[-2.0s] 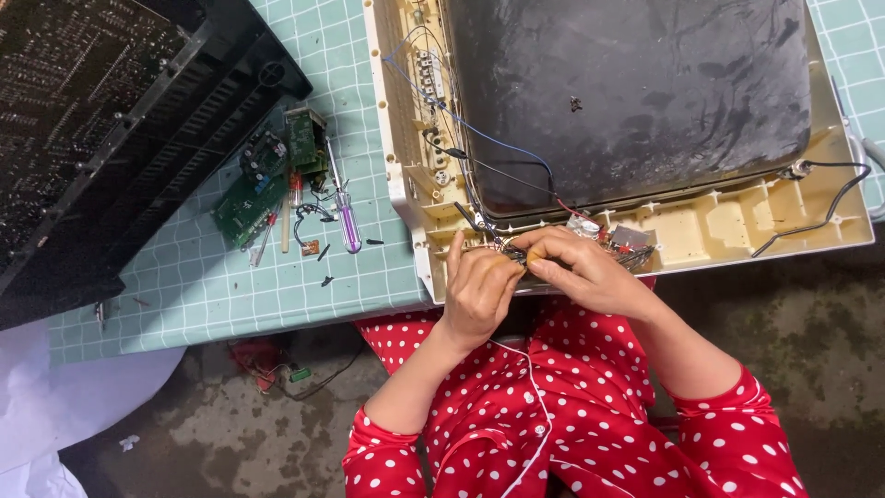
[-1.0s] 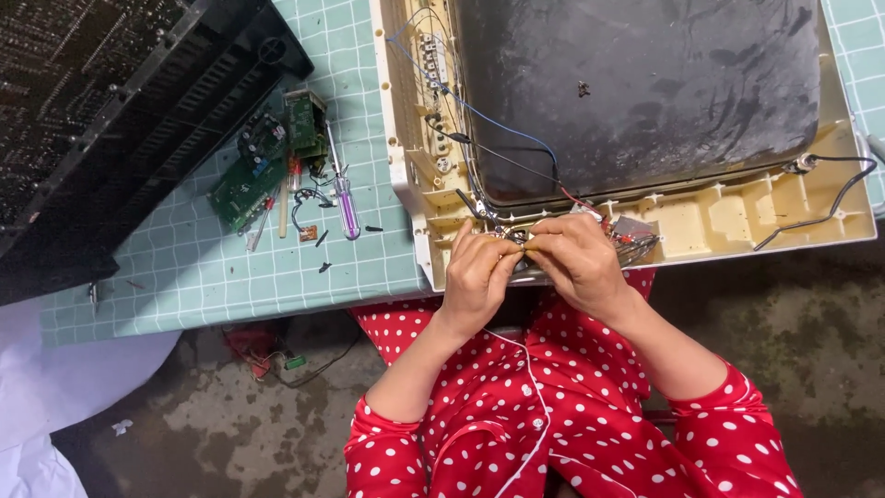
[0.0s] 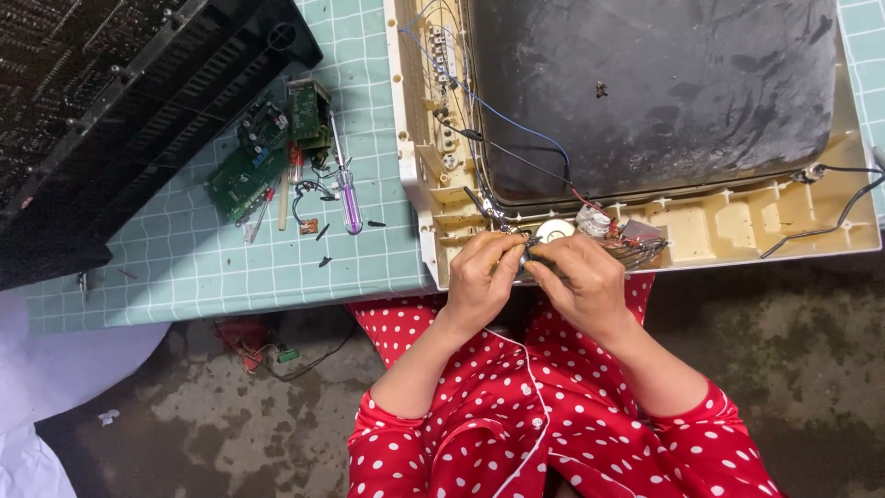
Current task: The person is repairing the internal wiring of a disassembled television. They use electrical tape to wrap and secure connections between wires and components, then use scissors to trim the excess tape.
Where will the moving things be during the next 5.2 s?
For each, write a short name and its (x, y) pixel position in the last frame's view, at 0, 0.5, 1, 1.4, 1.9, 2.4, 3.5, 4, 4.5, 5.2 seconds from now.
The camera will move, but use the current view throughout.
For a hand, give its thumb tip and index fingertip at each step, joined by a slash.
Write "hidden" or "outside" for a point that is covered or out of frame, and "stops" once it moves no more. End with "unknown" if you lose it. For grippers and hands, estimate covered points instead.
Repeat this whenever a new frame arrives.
black electrical tape roll: (527, 263) (531, 270) (530, 272) (529, 276) (531, 297) (529, 315) (525, 301) (661, 278) (726, 244) (700, 235)
bundle of thin black wires: (531, 243) (534, 246) (534, 246) (553, 248) (568, 251) (569, 253) (569, 253) (566, 253) (571, 253) (577, 261)
left hand: (520, 246)/(525, 238) (525, 250)/(530, 245) (524, 247)/(526, 246) (507, 240)/(508, 233) (503, 238)/(481, 231) (558, 346)/(535, 280) (531, 325)/(506, 267) (483, 257)/(458, 236) (467, 243)/(472, 238) (485, 280)/(499, 284)
right hand: (528, 261)/(534, 252) (533, 256)/(536, 256) (529, 260)/(534, 262) (556, 273)/(555, 270) (555, 292)/(553, 289) (551, 305)/(550, 303) (525, 348)/(535, 272) (625, 316)/(688, 257) (686, 271)/(759, 225) (669, 262)/(735, 207)

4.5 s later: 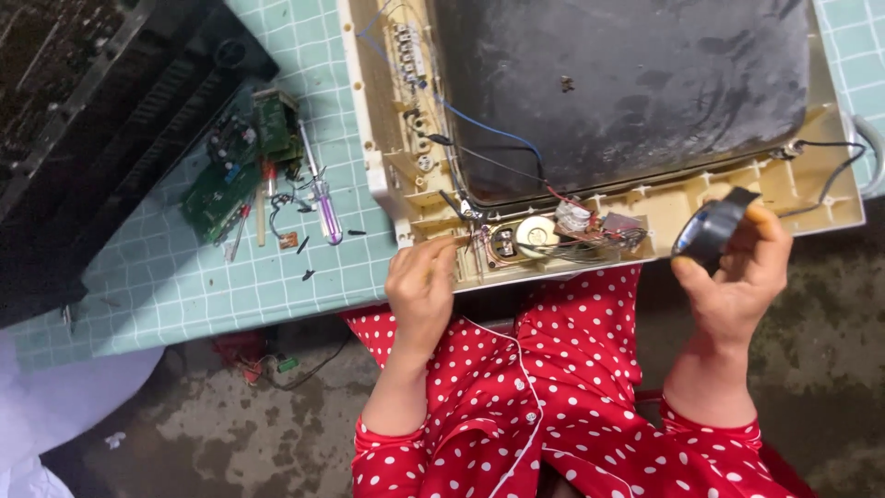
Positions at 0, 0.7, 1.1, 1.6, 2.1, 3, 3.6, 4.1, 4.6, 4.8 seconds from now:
black electrical tape roll: (714, 231) (686, 225) (557, 233) (539, 235) (541, 242) stops
bundle of thin black wires: (556, 253) (561, 264) (544, 292) (524, 291) (522, 298) (538, 301) (542, 298) (535, 300) stops
left hand: (450, 249)/(454, 243) (470, 288)/(485, 289) (502, 345)/(506, 340) (503, 333)/(505, 327) (504, 321)/(504, 317) (517, 342)/(519, 333) (513, 325)/(515, 317) (526, 304)/(525, 291) stops
right hand: (675, 261)/(746, 209) (657, 253)/(720, 194) (568, 259)/(555, 205) (546, 265)/(536, 213) (540, 321)/(534, 312) (542, 308)/(577, 226) (555, 288)/(552, 273) (551, 298)/(547, 293) (551, 295)/(541, 290) (552, 293)/(541, 287)

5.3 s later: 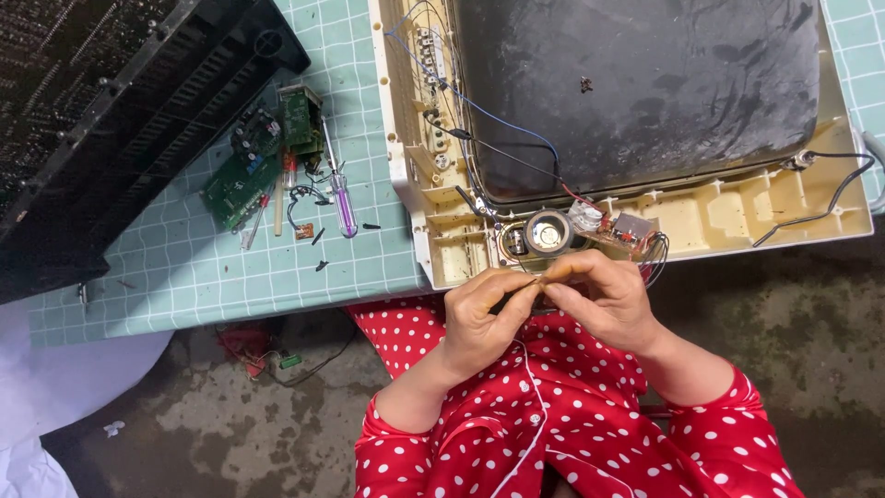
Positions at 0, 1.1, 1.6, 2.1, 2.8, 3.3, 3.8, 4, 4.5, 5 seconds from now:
left hand: (535, 285)/(537, 279) (533, 302)/(537, 301) (529, 294)/(532, 292) (521, 284)/(530, 272) (522, 285)/(522, 270) (526, 281)/(529, 272) (519, 275)/(524, 272) (518, 268)/(520, 270) (518, 269)/(517, 268) (537, 301)/(534, 298)

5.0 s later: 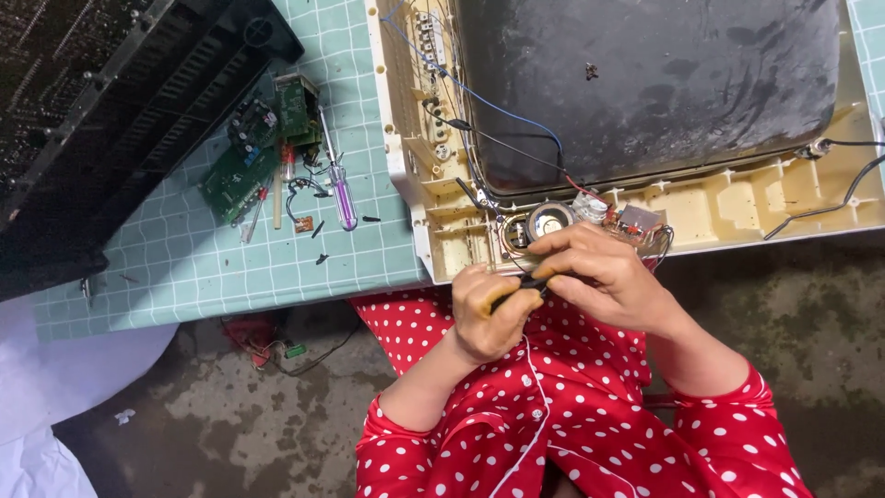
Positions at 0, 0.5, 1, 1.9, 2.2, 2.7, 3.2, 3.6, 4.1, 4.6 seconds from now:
black electrical tape roll: (550, 223) (550, 223) (546, 223) (548, 220) (563, 266) (553, 308) (543, 303) (547, 304) (556, 307) (534, 304)
bundle of thin black wires: (532, 282) (543, 284) (545, 288) (535, 277) (528, 277) (555, 276) (561, 272) (565, 272) (568, 273) (550, 276)
left hand: (539, 298)/(536, 295) (565, 322)/(565, 320) (551, 312)/(549, 311) (517, 274)/(520, 279) (514, 269)/(516, 276) (518, 273)/(522, 281) (509, 273)/(514, 278) (509, 275)/(514, 281) (517, 274)/(522, 281) (515, 286)/(518, 290)
right hand: (548, 279)/(538, 275) (553, 261)/(553, 270) (551, 233)/(555, 224) (548, 239)/(531, 213) (578, 288)/(573, 248) (582, 310)/(577, 281) (543, 314)/(550, 284) (538, 306)/(538, 285) (552, 310)/(549, 303) (550, 299)/(546, 300)

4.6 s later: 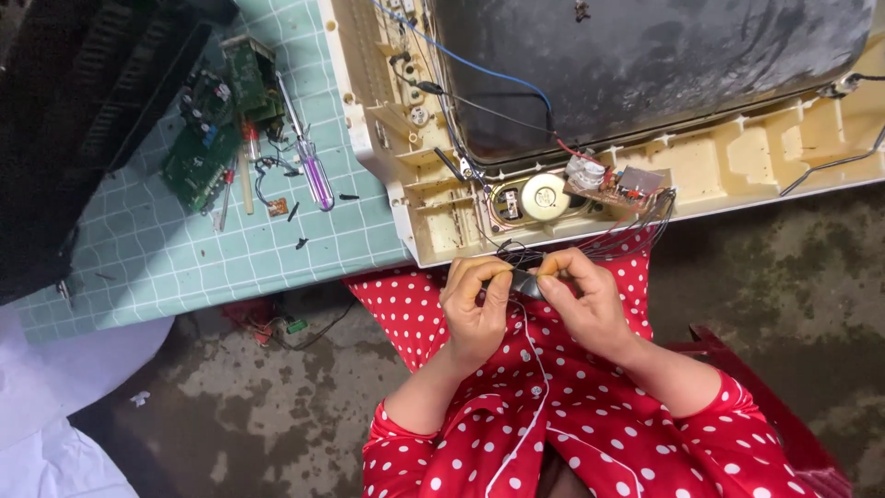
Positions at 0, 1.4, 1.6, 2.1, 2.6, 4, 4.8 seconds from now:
black electrical tape roll: (527, 284) (534, 281) (534, 281) (540, 285) (545, 289) (535, 282) (543, 283)
right hand: (543, 278)/(540, 279) (526, 295)/(536, 284) (524, 293)/(536, 281) (519, 284)/(522, 278) (538, 286)/(536, 286) (525, 274)/(526, 275) (523, 274)/(525, 276)

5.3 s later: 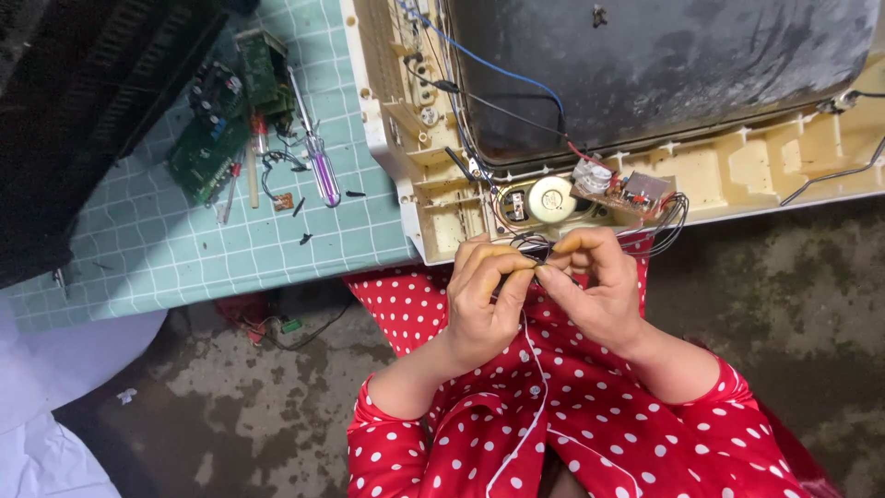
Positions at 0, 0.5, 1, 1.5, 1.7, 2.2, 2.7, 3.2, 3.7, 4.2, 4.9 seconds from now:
black electrical tape roll: (542, 272) (535, 261) (530, 259) (537, 259) (526, 264) (523, 266) (529, 261) (536, 266) (540, 212) (539, 174) (534, 169)
bundle of thin black wires: (536, 249) (531, 239) (535, 231) (531, 234) (533, 235) (532, 234) (532, 233) (532, 231) (530, 183) (521, 128) (516, 133)
left hand: (528, 266)/(530, 265) (524, 252)/(527, 250) (524, 257)/(517, 226) (525, 256)/(528, 247) (526, 260)/(523, 247) (527, 256)/(522, 253) (518, 249)/(518, 253) (523, 252)/(520, 254) (526, 191)/(521, 183) (517, 140)/(509, 133) (501, 149)/(501, 156)
right hand: (545, 267)/(561, 247) (542, 249)/(537, 232) (547, 244)/(546, 246) (545, 243)/(545, 247) (545, 244)/(545, 249) (540, 250)/(544, 252) (537, 253)/(536, 239) (545, 247)/(538, 243) (539, 174)/(545, 174) (530, 128)/(537, 128) (528, 187)/(542, 147)

